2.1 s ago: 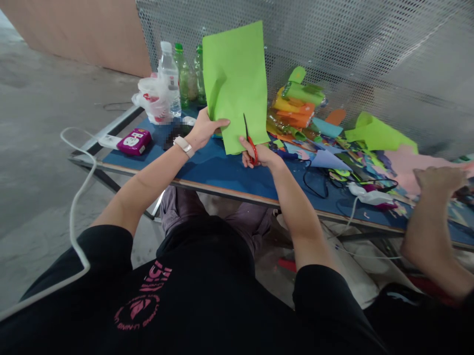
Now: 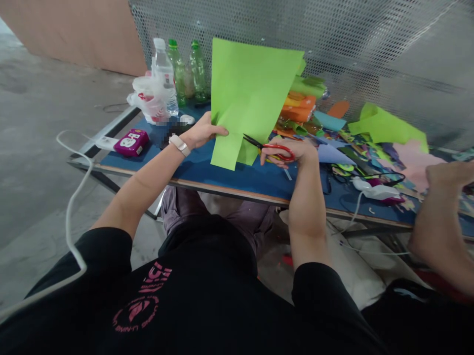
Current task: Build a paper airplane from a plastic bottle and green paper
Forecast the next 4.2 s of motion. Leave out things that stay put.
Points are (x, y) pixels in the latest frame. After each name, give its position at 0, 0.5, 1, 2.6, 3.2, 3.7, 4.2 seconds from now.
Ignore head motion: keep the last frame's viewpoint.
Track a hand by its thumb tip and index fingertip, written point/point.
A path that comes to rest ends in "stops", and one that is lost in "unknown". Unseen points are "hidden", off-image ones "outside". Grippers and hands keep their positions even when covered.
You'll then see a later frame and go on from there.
large green paper sheet: (250, 91) (255, 93) hidden (256, 97) (255, 93) (231, 67) (224, 45)
red-handled scissors: (267, 148) (265, 149) (263, 150) (260, 151) (260, 150) (252, 141) (244, 132)
small green paper rectangle: hidden hidden hidden hidden (231, 155) (231, 139) (231, 139)
right hand: (257, 154)/(264, 165) (255, 155)/(262, 165) (254, 162)/(258, 167) (249, 156)/(259, 170) (249, 163)/(256, 170) unknown

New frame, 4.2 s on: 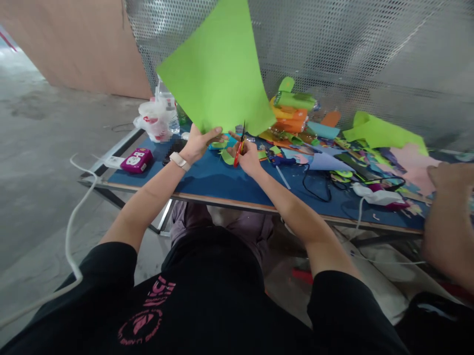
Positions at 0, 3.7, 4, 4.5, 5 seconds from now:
large green paper sheet: (217, 75) (209, 107) stops
small green paper rectangle: (229, 155) (212, 128) (221, 137) (233, 157) (238, 162)
left hand: (228, 128)/(216, 123) (204, 117)/(198, 127) (219, 124)/(208, 134) (234, 134)/(219, 151) (238, 138)/(224, 155)
right hand: (215, 151)/(220, 150) (248, 86)/(252, 99) (226, 125)/(234, 130) (225, 143)/(238, 143) unknown

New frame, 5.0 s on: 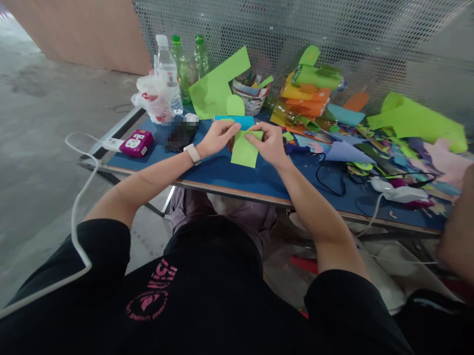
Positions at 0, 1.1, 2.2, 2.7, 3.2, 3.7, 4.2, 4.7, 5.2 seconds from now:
small green paper rectangle: (246, 149) (247, 151) (244, 154) (243, 153) (237, 154) (236, 155) (236, 154) stops
left hand: (247, 120)/(231, 140) (248, 133)/(234, 144) (249, 136)/(232, 145) (245, 142)/(234, 146) (243, 144)/(232, 145) (240, 144)/(231, 145) (241, 143)/(231, 145) (239, 143)/(233, 146) (244, 140)/(233, 146)

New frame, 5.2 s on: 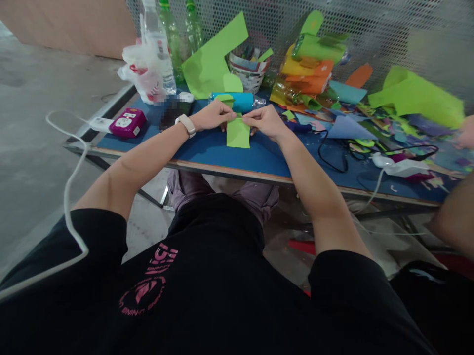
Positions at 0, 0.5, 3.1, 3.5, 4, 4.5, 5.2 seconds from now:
small green paper rectangle: (238, 132) (241, 130) (245, 128) stops
left hand: (243, 118)/(231, 126) (235, 118)/(233, 121) (252, 113)/(241, 119) (244, 116)/(240, 115) (243, 108)/(234, 118) (245, 113)/(236, 120) (251, 114)/(238, 120)
right hand: (233, 123)/(239, 117) (236, 117)/(241, 114) (241, 113)/(246, 113) stops

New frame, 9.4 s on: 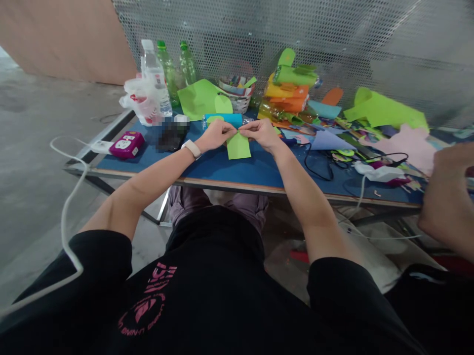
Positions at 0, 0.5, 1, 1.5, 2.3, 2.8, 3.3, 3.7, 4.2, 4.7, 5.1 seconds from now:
left hand: (239, 133)/(232, 140) (239, 137)/(236, 135) (240, 132)/(229, 139) (242, 139)/(233, 141) (237, 140)/(230, 143) (233, 139)/(230, 143) stops
right hand: (233, 132)/(239, 132) (233, 134)/(238, 131) (233, 133)/(240, 130) (233, 138)/(239, 133) (226, 140)/(232, 129) (228, 143)/(233, 135) stops

